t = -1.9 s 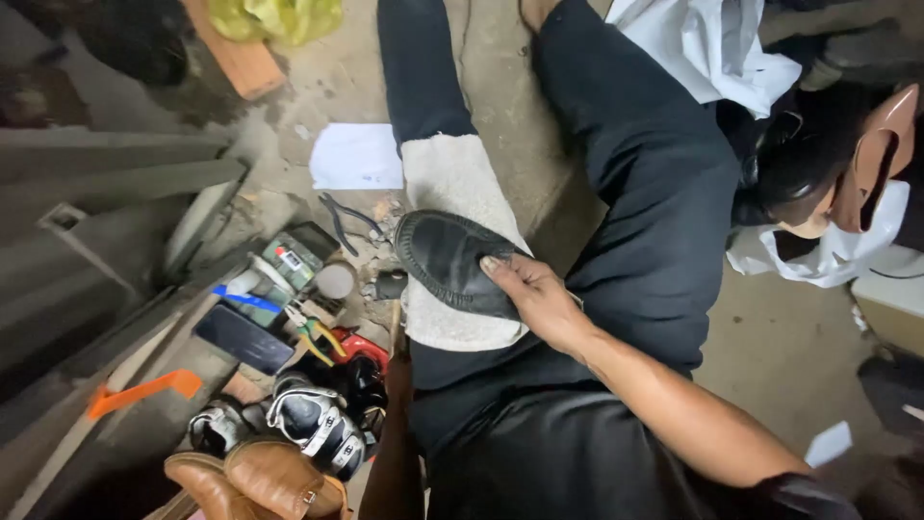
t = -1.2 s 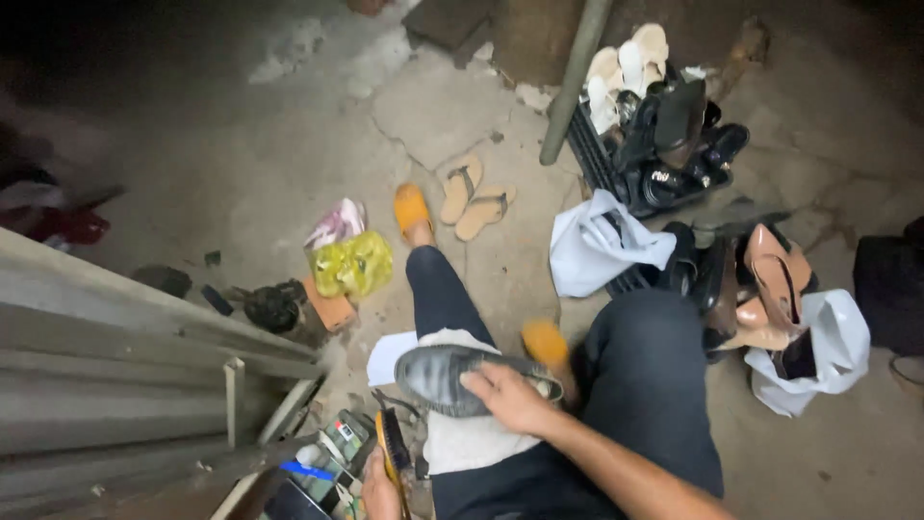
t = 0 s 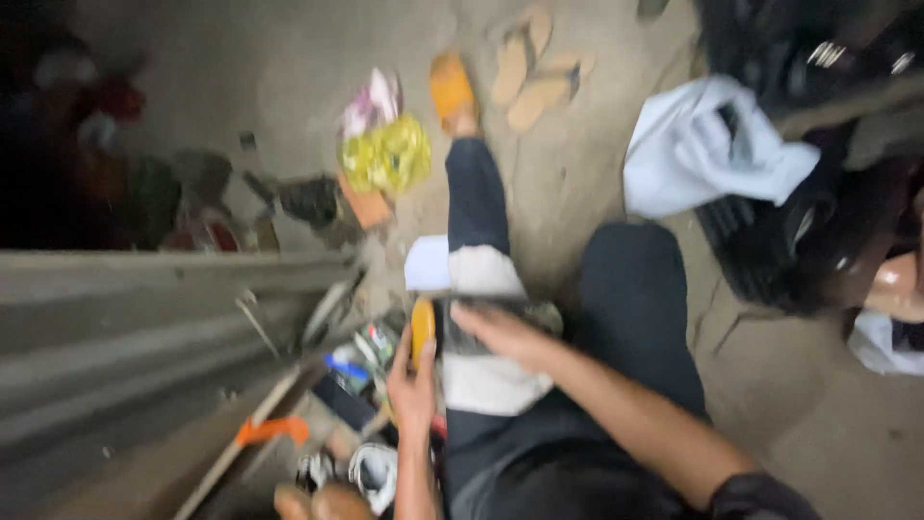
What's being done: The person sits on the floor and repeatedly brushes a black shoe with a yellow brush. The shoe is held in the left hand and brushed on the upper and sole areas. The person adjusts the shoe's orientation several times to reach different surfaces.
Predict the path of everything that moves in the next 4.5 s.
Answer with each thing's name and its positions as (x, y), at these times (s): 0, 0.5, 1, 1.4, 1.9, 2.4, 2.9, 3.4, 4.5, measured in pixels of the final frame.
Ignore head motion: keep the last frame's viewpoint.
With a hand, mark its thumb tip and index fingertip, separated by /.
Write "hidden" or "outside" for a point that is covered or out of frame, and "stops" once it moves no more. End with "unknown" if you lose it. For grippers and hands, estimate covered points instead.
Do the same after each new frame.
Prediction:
black leather shoe: (491, 324) (480, 318) (489, 315) (490, 314) (498, 316) (500, 336) (489, 323) (520, 339) (651, 332)
yellow shoe brush: (423, 331) (416, 323) (433, 323) (465, 351) (471, 339) (434, 343) (401, 346) (430, 346) (502, 381)
left hand: (428, 346)/(407, 330) (437, 337)/(416, 321) (456, 337)/(439, 325) (468, 358)/(447, 338) (473, 347)/(449, 325) (433, 358)/(417, 331) (408, 365)/(386, 341) (435, 363)/(419, 341) (508, 420)/(478, 368)
right hand: (449, 307)/(466, 308) (462, 256)/(457, 277) (470, 246)/(470, 278) (471, 247)/(469, 278) (465, 258)/(463, 282) (428, 373)/(454, 384) (439, 355)/(456, 361) (480, 402)/(479, 389) (637, 314)/(645, 360)

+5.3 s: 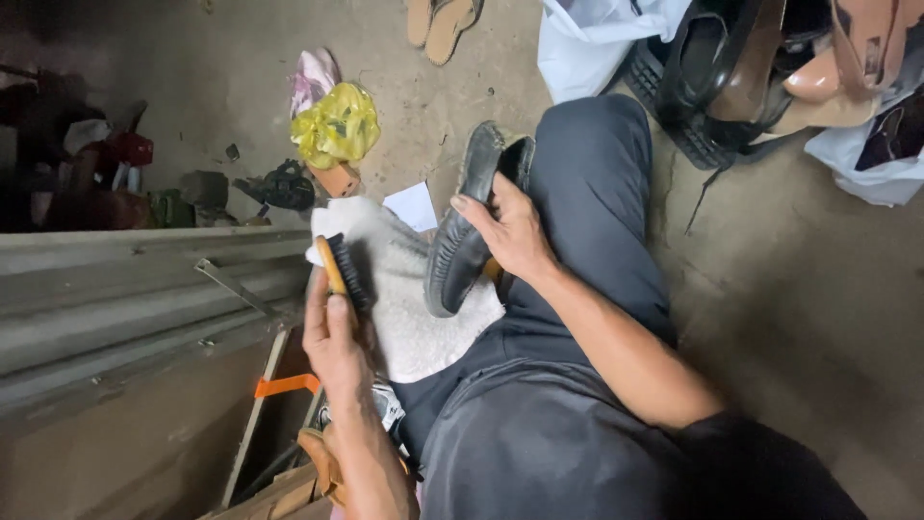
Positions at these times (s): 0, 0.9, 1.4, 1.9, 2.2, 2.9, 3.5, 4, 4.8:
black leather shoe: (471, 220) (431, 217) (420, 213) (438, 213) (438, 215) (438, 215) (420, 187) (405, 182) (433, 202)
yellow shoe brush: (339, 272) (403, 241) (370, 179) (388, 185) (383, 184) (397, 188) (354, 172) (355, 183) (403, 214)
left hand: (332, 297)/(317, 277) (407, 258)/(387, 229) (386, 204)/(374, 191) (403, 210)/(388, 192) (401, 210)/(384, 182) (399, 199)/(377, 168) (372, 195)/(351, 172) (372, 208)/(351, 182) (407, 227)/(393, 198)
right hand: (456, 196)/(463, 199) (408, 156)/(415, 170) (392, 133)/(404, 161) (409, 136)/(415, 181) (403, 132)/(403, 176) (426, 140)/(420, 184) (416, 176)/(414, 199) (405, 198)/(428, 215) (420, 157)/(426, 187)

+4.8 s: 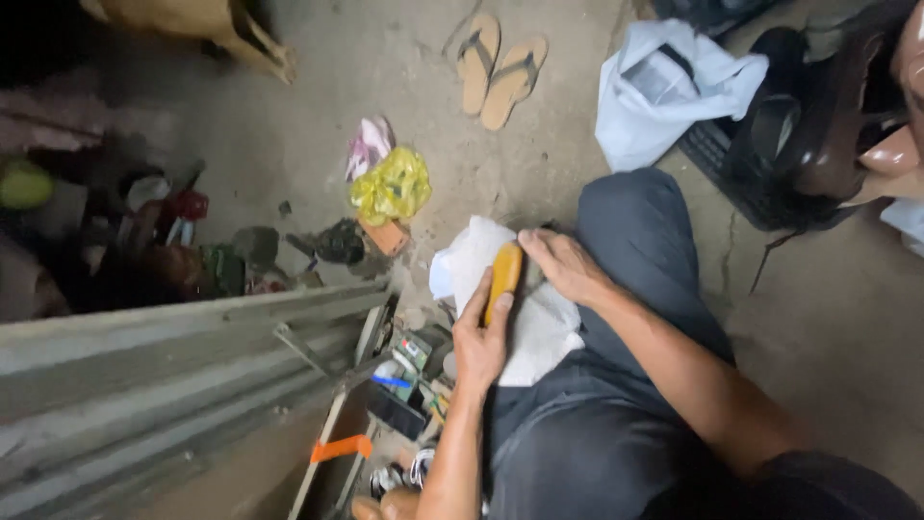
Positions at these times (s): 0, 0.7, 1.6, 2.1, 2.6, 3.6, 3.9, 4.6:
black leather shoe: (531, 269) (528, 232) (532, 236) (546, 251) (534, 262) (523, 285) (515, 290) (479, 290)
yellow shoe brush: (504, 282) (531, 312) (509, 280) (509, 282) (514, 287) (505, 297) (471, 292) (429, 306)
left hand: (510, 295)/(493, 266) (528, 325)/(513, 285) (512, 308)/(495, 296) (509, 305)/(493, 276) (514, 307)/(496, 274) (489, 315)/(469, 285) (466, 318)/(445, 286) (444, 333)/(418, 304)
right hand: (526, 228)/(518, 253) (544, 260)/(535, 255) (540, 221)/(517, 237) (556, 222)/(523, 227) (545, 220)/(536, 247) (536, 297)/(533, 289) (526, 305)/(526, 296) (488, 312)/(508, 322)

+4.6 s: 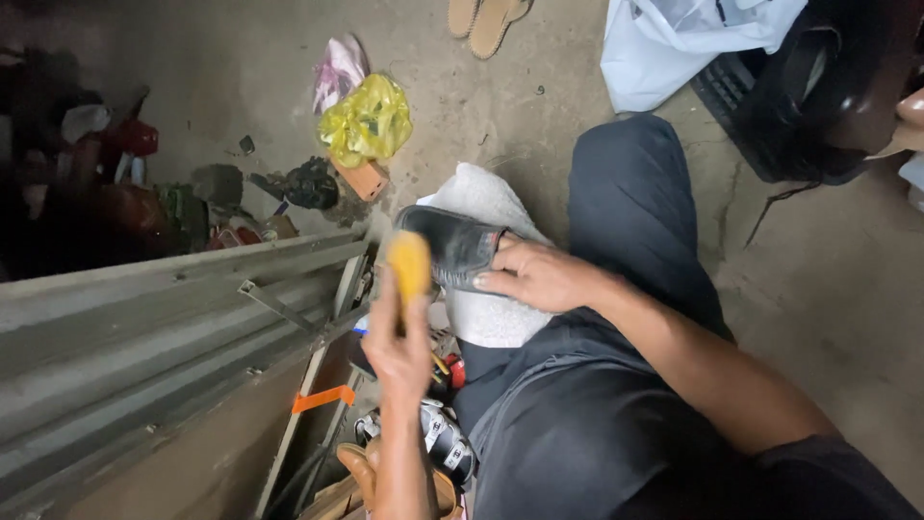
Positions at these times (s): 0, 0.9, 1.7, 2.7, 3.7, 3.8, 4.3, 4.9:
black leather shoe: (465, 253) (484, 234) (492, 241) (493, 247) (513, 266) (525, 265) (506, 251) (521, 242)
yellow shoe brush: (410, 272) (488, 265) (460, 240) (407, 242) (404, 256) (438, 271) (410, 242) (447, 251)
left hand: (427, 300)/(397, 269) (486, 282)/(460, 251) (470, 263)/(446, 232) (428, 260)/(401, 241) (424, 283)/(403, 259) (435, 291)/(409, 266) (427, 276)/(398, 248) (445, 277)/(418, 247)
right hand: (475, 278)/(497, 288) (490, 179)/(461, 208) (499, 178)/(469, 195) (488, 195)/(466, 207) (447, 286)/(457, 270) (459, 288)/(463, 275) (465, 279)/(467, 260) (481, 272)/(511, 295)

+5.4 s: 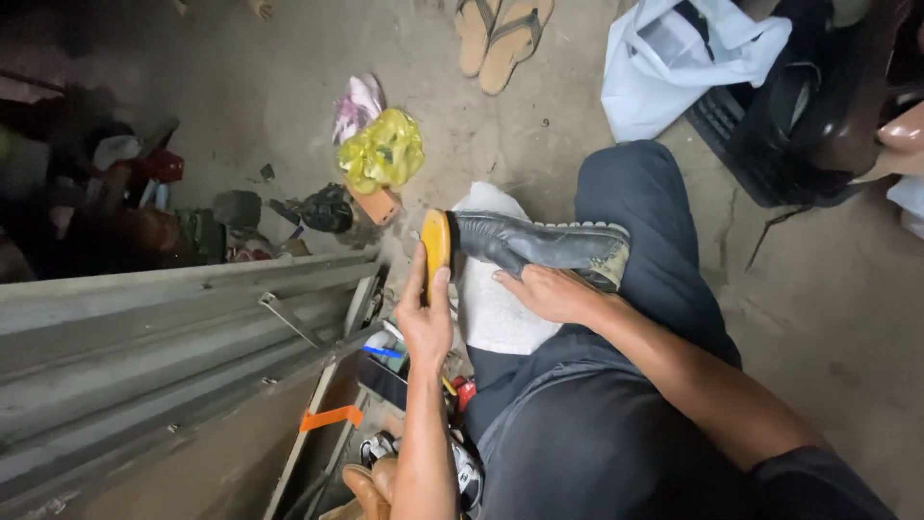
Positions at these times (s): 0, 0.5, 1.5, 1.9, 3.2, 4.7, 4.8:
black leather shoe: (534, 248) (494, 258) (500, 258) (497, 257) (494, 251) (484, 252) (484, 251)
yellow shoe brush: (436, 248) (453, 275) (443, 269) (484, 287) (470, 272) (492, 296) (462, 277)
left hand: (439, 267)/(418, 244) (456, 291)/(437, 273) (465, 290)/(444, 267) (485, 301)/(462, 270) (474, 285)/(454, 258) (493, 303)/(474, 278) (473, 295)/(458, 272)
right hand: (503, 269)/(534, 301) (482, 241)/(492, 254) (490, 217)/(464, 230) (484, 237)/(460, 249) (465, 245)/(466, 253) (474, 257)/(467, 279) (466, 252)/(463, 270)

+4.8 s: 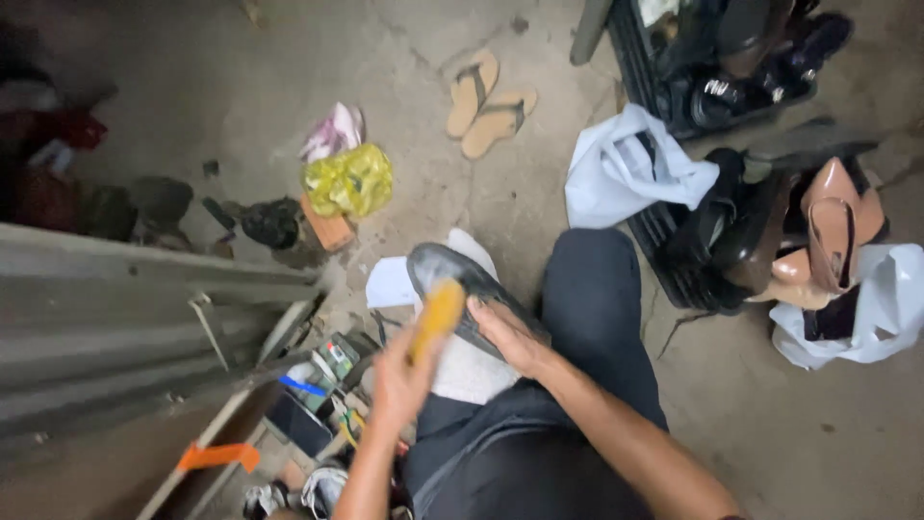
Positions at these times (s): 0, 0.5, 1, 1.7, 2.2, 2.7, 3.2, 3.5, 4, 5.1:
black leather shoe: (471, 298) (469, 299) (467, 302) (454, 299) stops
yellow shoe brush: (437, 319) (455, 326) (412, 294) (411, 294) (406, 294) (412, 298) (439, 307) (428, 296) (448, 309) (434, 318)
left hand: (446, 339)/(433, 314) (459, 343)/(446, 318) (428, 322)/(409, 290) (423, 319)/(406, 288) (421, 320)/(411, 292) (425, 323)/(415, 296) (439, 324)/(426, 293) (432, 318)/(423, 292) (446, 326)/(435, 294) (427, 336)/(420, 305)
right hand: (458, 294)/(441, 312) (458, 297)/(441, 309) (464, 307)/(450, 318) (484, 326)/(450, 321) (466, 336)/(463, 336) (464, 319)/(474, 336) (460, 324)/(478, 332) (456, 330)/(473, 336) (461, 323)/(473, 332) (462, 321)/(466, 330)

